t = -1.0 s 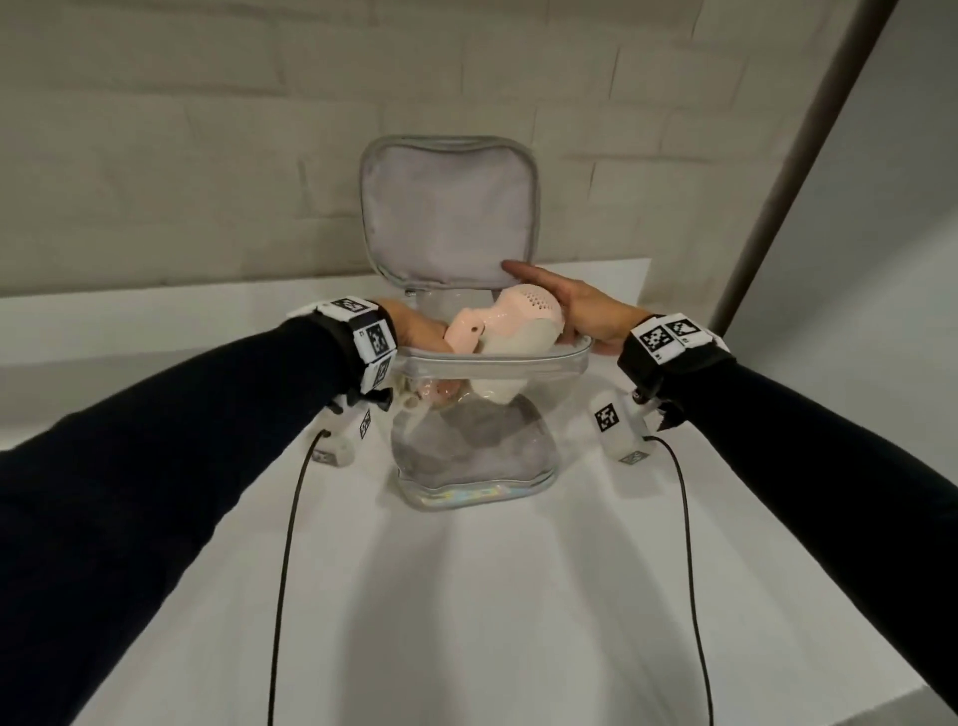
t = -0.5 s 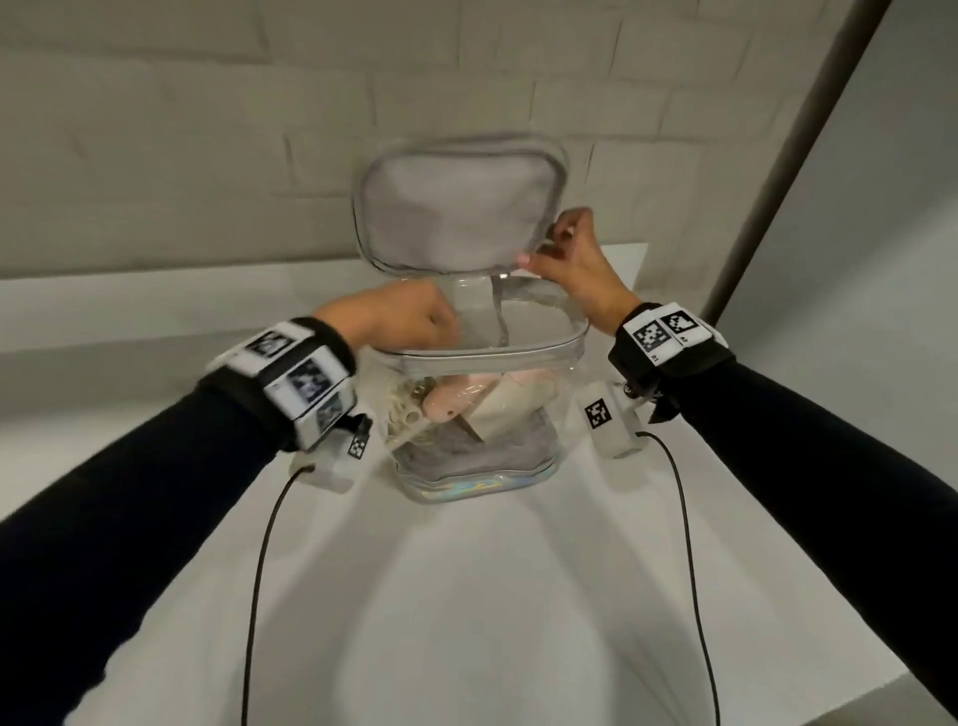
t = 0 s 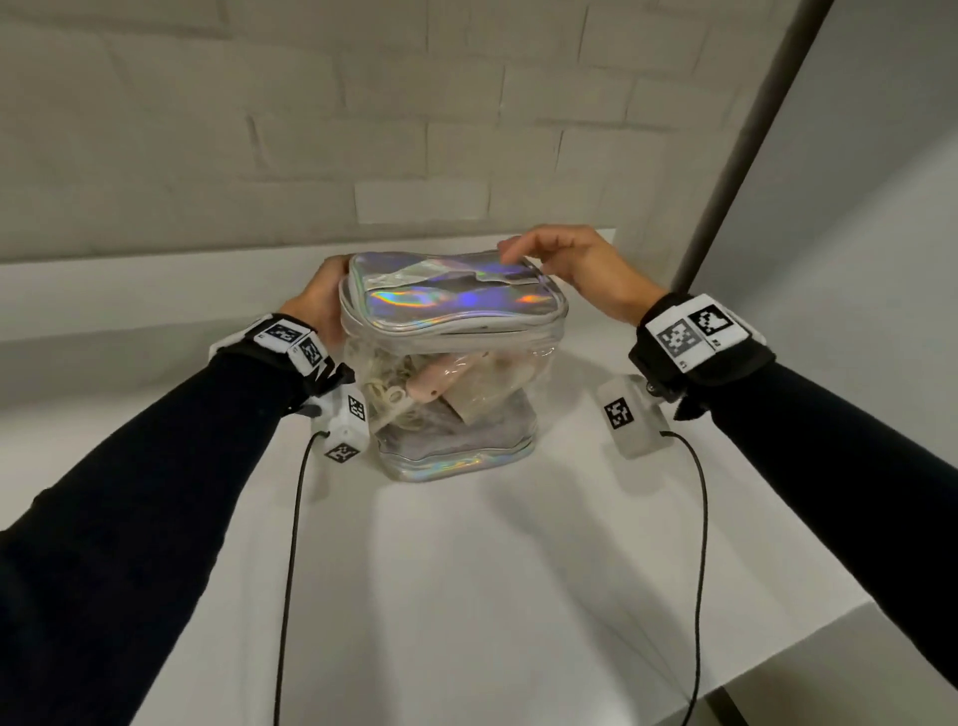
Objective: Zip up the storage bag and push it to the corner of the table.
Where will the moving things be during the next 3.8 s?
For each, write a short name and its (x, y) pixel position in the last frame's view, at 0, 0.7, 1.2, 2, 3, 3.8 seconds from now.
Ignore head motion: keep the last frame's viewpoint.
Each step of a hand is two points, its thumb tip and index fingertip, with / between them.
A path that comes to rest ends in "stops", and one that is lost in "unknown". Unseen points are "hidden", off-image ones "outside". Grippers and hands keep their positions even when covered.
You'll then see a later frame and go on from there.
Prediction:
left hand: (363, 257)/(395, 280) (314, 266)/(328, 273) (372, 357)/(375, 364) (425, 391)/(414, 283) (413, 350)/(404, 298) (415, 366)/(411, 292)
right hand: (535, 276)/(493, 257) (432, 356)/(423, 293) (422, 348)/(417, 297) (402, 399)/(409, 389) (352, 298)/(334, 282) (569, 319)/(549, 323)

